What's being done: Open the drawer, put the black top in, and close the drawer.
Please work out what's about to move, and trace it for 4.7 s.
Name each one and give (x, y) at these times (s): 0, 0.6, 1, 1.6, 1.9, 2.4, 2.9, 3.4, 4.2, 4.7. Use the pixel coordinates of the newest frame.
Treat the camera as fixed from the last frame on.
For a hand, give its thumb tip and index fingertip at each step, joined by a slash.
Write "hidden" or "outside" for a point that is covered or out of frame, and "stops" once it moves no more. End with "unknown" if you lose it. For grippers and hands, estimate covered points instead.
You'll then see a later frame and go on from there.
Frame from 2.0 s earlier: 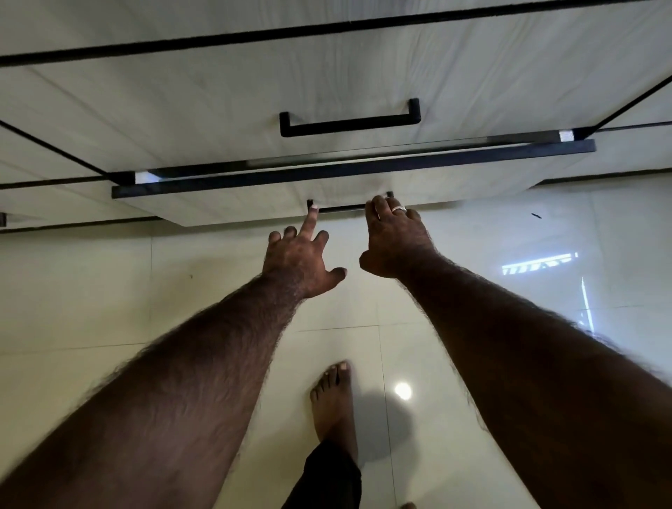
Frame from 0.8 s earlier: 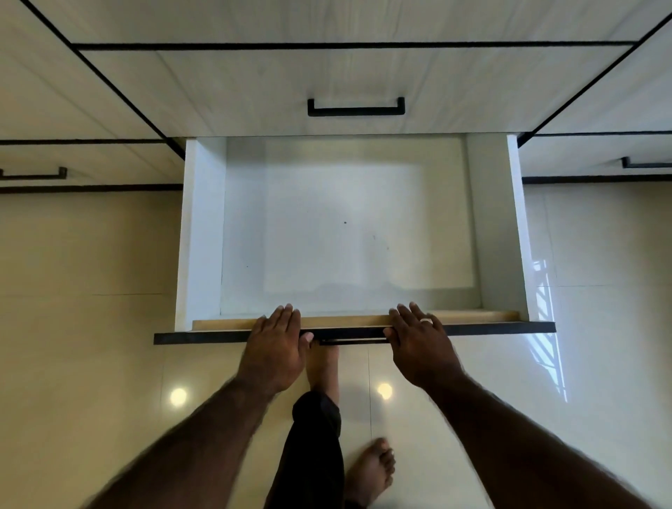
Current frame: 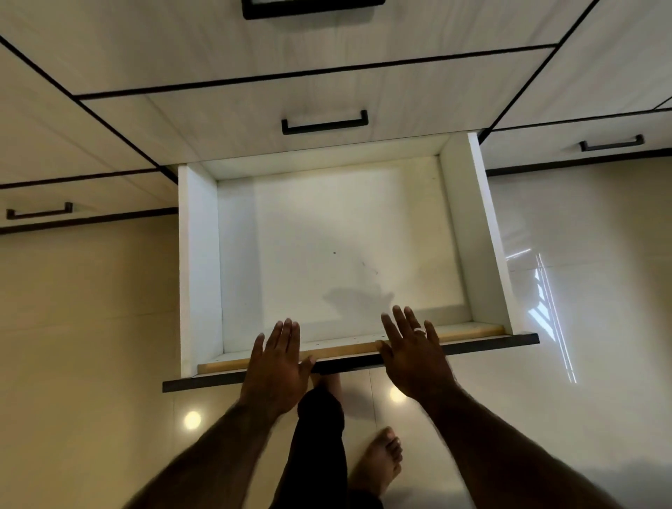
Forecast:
left hand: (312, 353)/(293, 329) (361, 333)/(340, 279) outside unknown
right hand: (381, 340)/(385, 313) (448, 337)/(465, 288) unknown

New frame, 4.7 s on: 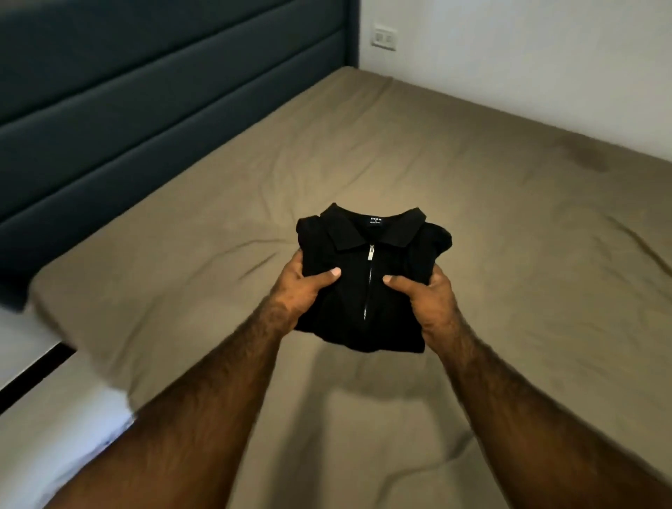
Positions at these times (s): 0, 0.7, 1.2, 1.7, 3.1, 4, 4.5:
folded black zip-collar top: (370, 281) hidden hidden hidden outside outside outside
right hand: (387, 285)/(405, 262) outside unknown

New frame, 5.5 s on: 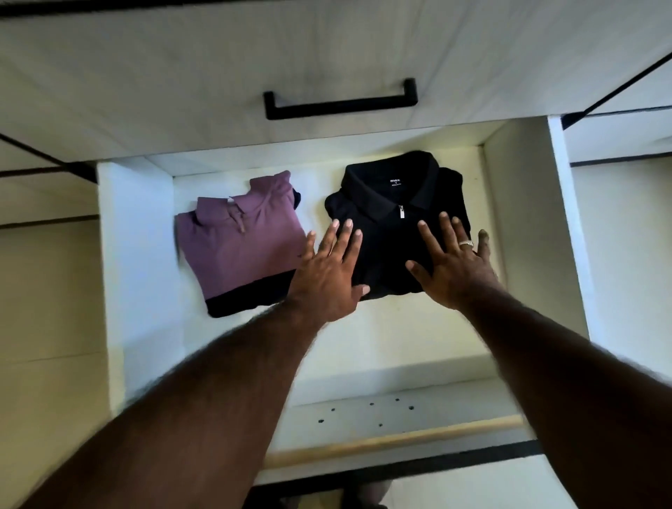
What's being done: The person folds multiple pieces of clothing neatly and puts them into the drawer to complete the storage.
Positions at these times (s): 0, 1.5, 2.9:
white drawer with wood-grain front: (346, 304) (343, 283) (330, 170)
left hand: (365, 286)/(353, 232) (288, 402)/(272, 344) (270, 242)/(222, 183)
right hand: (410, 260)/(427, 222) (431, 372)/(412, 337) (368, 233)/(390, 162)

